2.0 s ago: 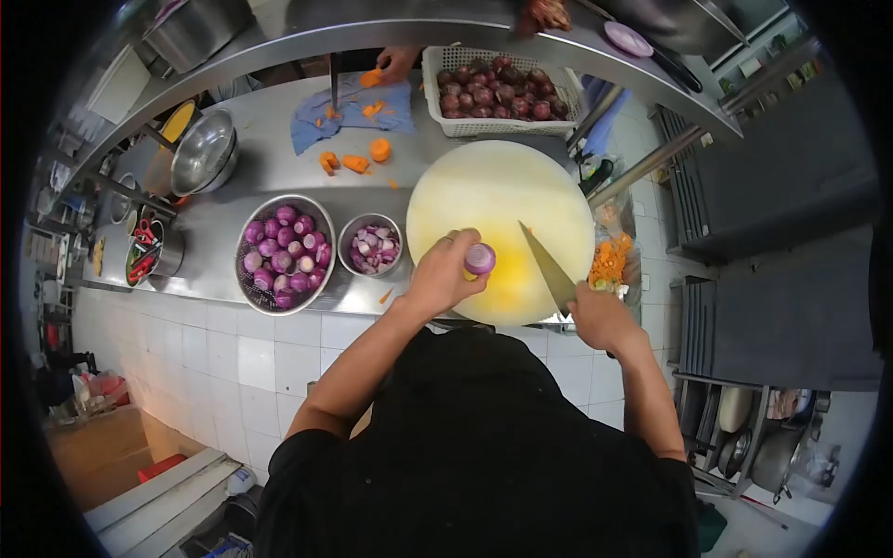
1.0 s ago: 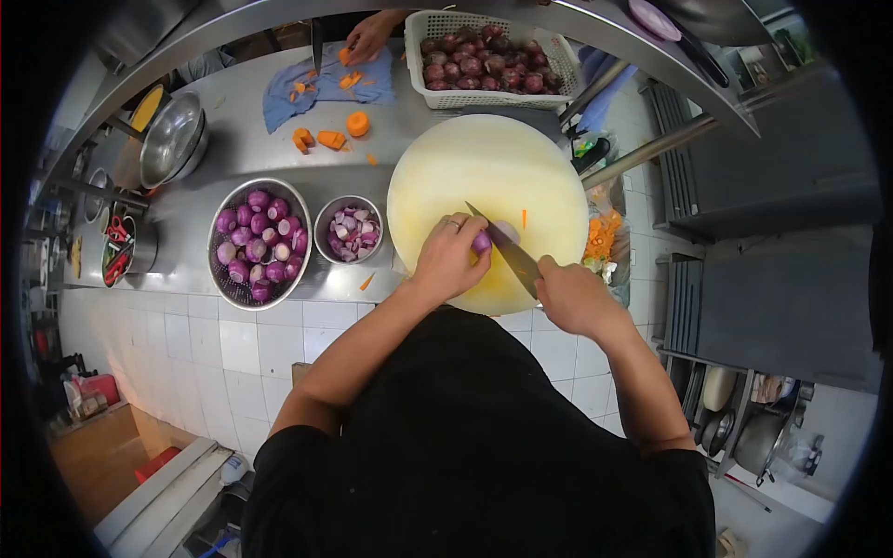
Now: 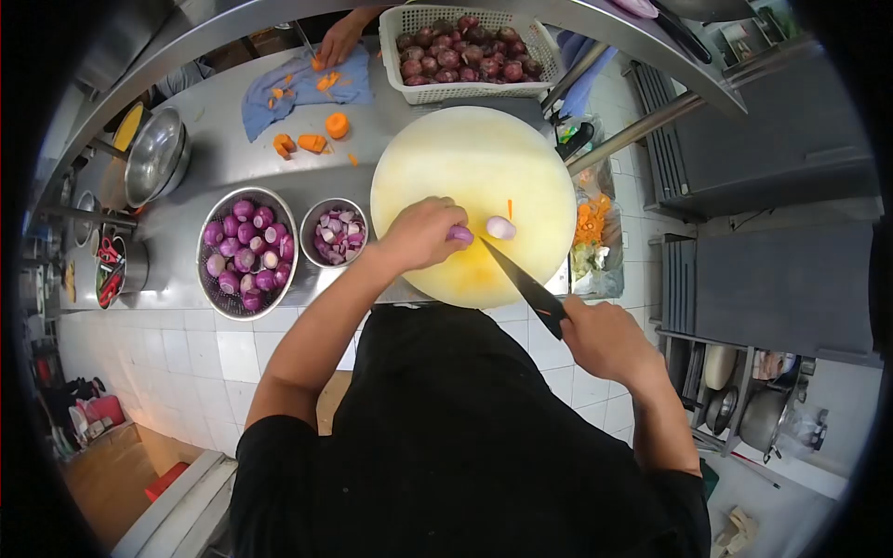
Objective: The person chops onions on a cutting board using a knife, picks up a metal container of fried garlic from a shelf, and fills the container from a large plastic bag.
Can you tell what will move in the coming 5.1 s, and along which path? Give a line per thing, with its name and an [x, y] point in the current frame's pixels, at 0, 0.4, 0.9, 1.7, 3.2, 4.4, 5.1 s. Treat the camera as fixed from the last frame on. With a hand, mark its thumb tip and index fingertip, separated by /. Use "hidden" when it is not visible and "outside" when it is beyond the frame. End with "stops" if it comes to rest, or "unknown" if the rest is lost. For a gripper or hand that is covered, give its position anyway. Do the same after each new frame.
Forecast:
black-handled chef's knife: [532, 290] [512, 278] [501, 279] [514, 308] [510, 261] [494, 273] [518, 294]
left hand: [459, 245]/[465, 232] [455, 246]/[457, 231] [452, 245]/[455, 234] [480, 237]/[469, 205] [456, 235]/[456, 223] [448, 239]/[445, 226] [437, 231]/[437, 224]
right hand: [571, 319]/[576, 311] [547, 308]/[555, 301] [530, 308]/[535, 298] [534, 333]/[533, 339] [535, 295]/[544, 289] [523, 305]/[533, 303] [536, 319]/[531, 325]

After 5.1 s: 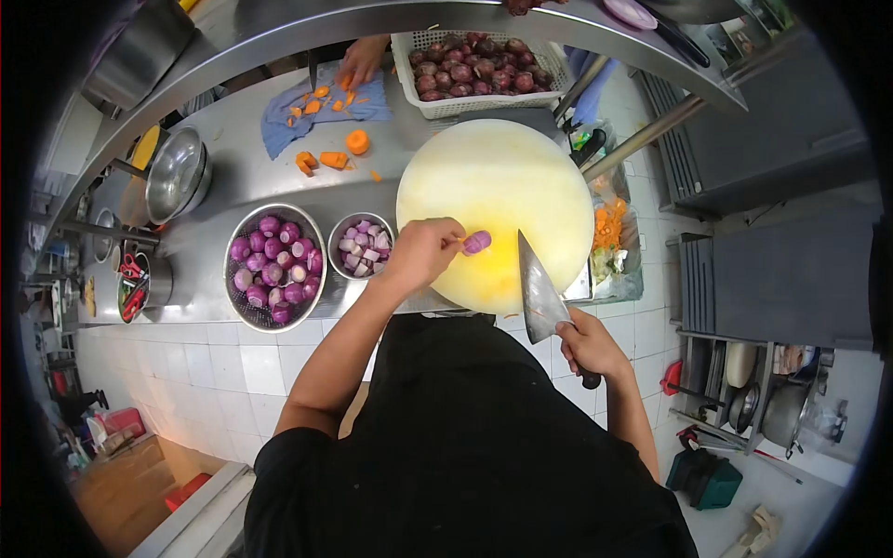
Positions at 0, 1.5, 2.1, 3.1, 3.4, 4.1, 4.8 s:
black-handled chef's knife: [541, 299] [489, 251] [510, 278] [514, 274] [508, 276] [505, 285] [562, 289]
peeled red onion: hidden [313, 234] [467, 247] [474, 245] [477, 248] [470, 247] [507, 235]
left hand: [462, 241]/[462, 235] [323, 234]/[302, 224] [463, 257]/[461, 238] [471, 248]/[471, 237] [474, 246]/[483, 234] [467, 255]/[468, 244] [397, 235]/[390, 214]
right hand: [560, 322]/[555, 329] [506, 275]/[500, 273] [546, 309]/[554, 299] [549, 302]/[554, 295] [537, 297]/[542, 291] [532, 315]/[541, 307] [584, 315]/[590, 317]

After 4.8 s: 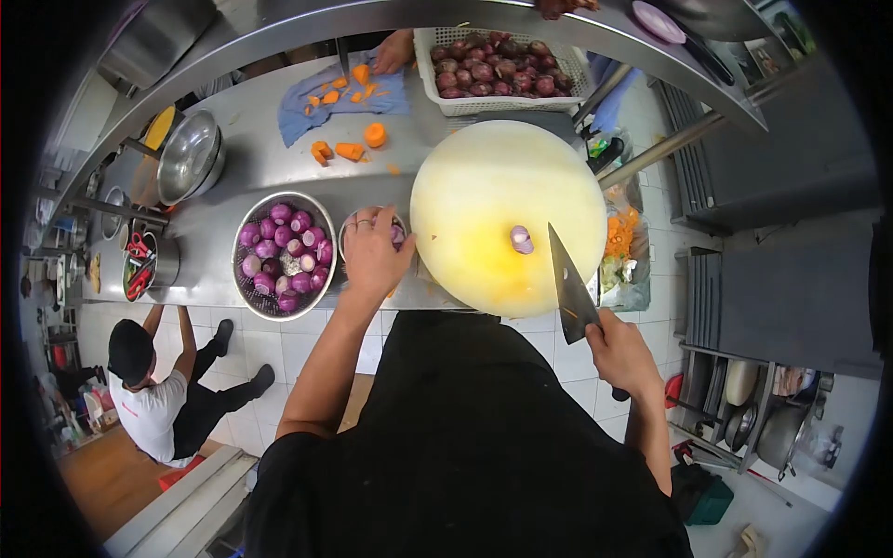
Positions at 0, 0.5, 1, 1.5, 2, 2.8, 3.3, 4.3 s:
black-handled chef's knife: [572, 296] [555, 281] [538, 272] [549, 283] [538, 267] [523, 280] [484, 242] [509, 243]
peeled red onion: [520, 239] [494, 230] [492, 234] [494, 235] [487, 239] hidden hidden hidden
left hand: [410, 231]/[404, 210] [502, 236]/[496, 219] [487, 235]/[490, 214] [489, 239]/[504, 222] [493, 250]/[486, 229] [496, 246]/[500, 229] [263, 259]/[249, 250] [262, 245]/[254, 240]
right hand: [592, 324]/[598, 326] [575, 307]/[585, 307] [570, 303]/[575, 293] [580, 306]/[589, 301] [570, 299]/[575, 289] [537, 302]/[532, 305] [502, 267]/[503, 269] [525, 268]/[528, 268]

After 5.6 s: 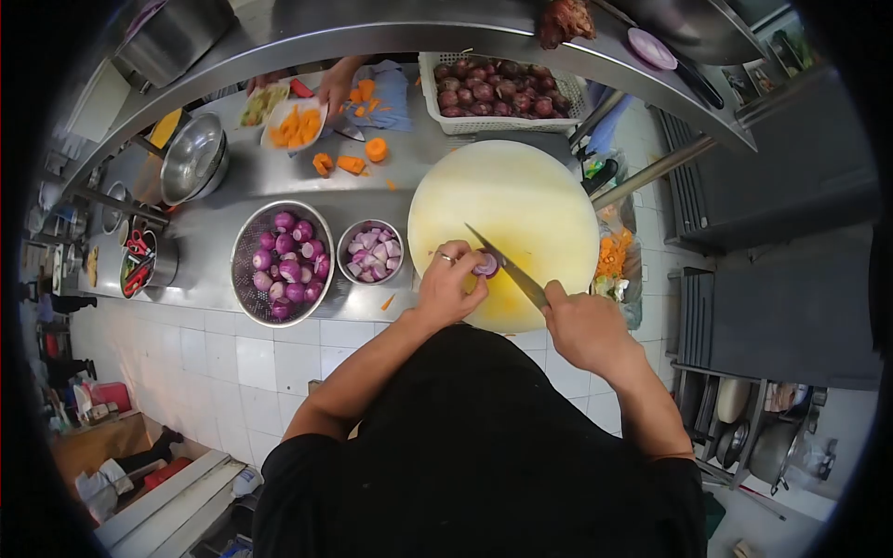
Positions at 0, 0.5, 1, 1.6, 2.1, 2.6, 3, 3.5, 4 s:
black-handled chef's knife: [522, 279] [513, 280] [529, 272] [520, 288] [531, 294] [536, 293] [522, 304] [511, 306] [466, 297]
peeled red onion: [486, 262] [484, 261] [491, 260] [489, 257] [492, 262] [493, 271] [491, 271] [539, 227] [539, 227]
left hand: [480, 274]/[481, 257] [479, 274]/[480, 258] [495, 262]/[494, 246] [487, 252]/[496, 231] [491, 264]/[518, 236] [496, 277]/[490, 260] [488, 282]/[485, 266] [507, 273]/[510, 246] [472, 219]/[464, 189]
right hand: [553, 307]/[563, 300] [551, 307]/[552, 300] [555, 295]/[563, 289] [547, 316]/[550, 311] [564, 321]/[565, 312] [566, 333]/[570, 320] [547, 329]/[553, 324] [520, 319]/[514, 319] [479, 301]/[486, 309]

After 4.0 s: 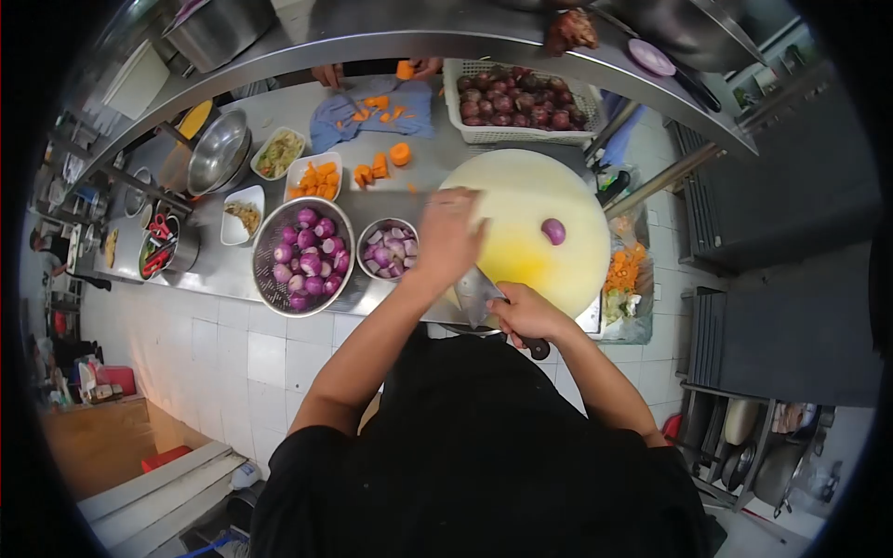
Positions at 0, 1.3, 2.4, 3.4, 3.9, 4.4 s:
black-handled chef's knife: [479, 294] [543, 282] [533, 291] [492, 284] [543, 255] [575, 221]
peeled red onion: [553, 232] [516, 247] [514, 253] hidden hidden hidden
left hand: [487, 218]/[481, 190] [510, 251]/[513, 228] [506, 263]/[508, 248] [384, 248]/[378, 226] [386, 252]/[386, 228] [276, 225]/[253, 216]
right hand: [491, 298]/[497, 307] [563, 300]/[569, 297] [556, 319]/[560, 314] [511, 294]/[516, 304] [563, 286]/[574, 291] [585, 257]/[591, 238]

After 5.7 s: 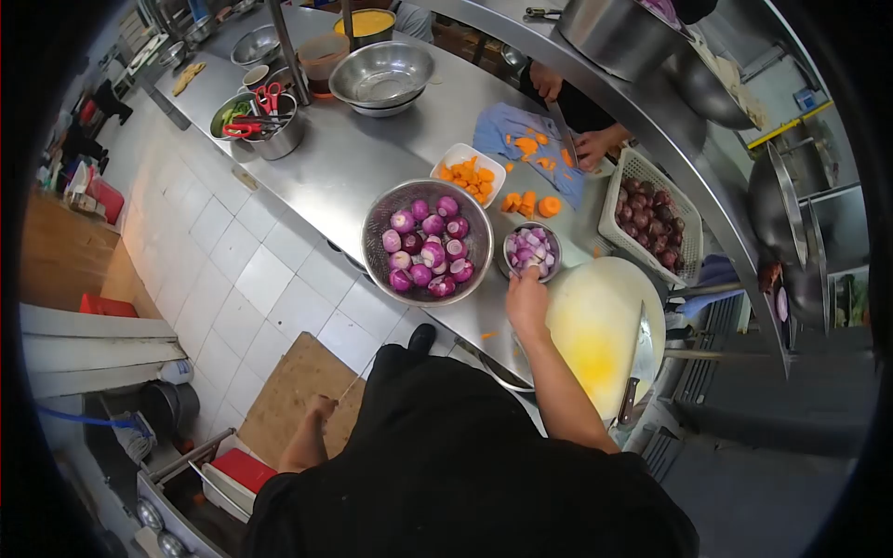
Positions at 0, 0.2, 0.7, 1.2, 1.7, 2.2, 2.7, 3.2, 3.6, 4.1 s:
small steel bowl of chopped onion: [530, 252] [536, 247] [351, 328] [161, 278] [110, 227] [113, 192] [107, 136] [117, 100] [130, 79] [157, 45]
left hand: [341, 397]/[333, 396] [326, 365]/[320, 361] [321, 340]/[326, 311] [141, 293]/[141, 274] [99, 236]/[99, 229] [103, 195]/[110, 199] [99, 137]/[104, 139] [111, 103]/[115, 101] [124, 83]/[129, 82] [151, 46]/[152, 50]
right hand: [512, 269]/[526, 269] [519, 273]/[532, 272] [375, 366]/[378, 348] [157, 271]/[162, 254] [110, 210]/[113, 212] [109, 178]/[115, 183] [106, 126]/[110, 126] [117, 90]/[122, 92] [133, 69]/[139, 68] [158, 38]/[162, 39]

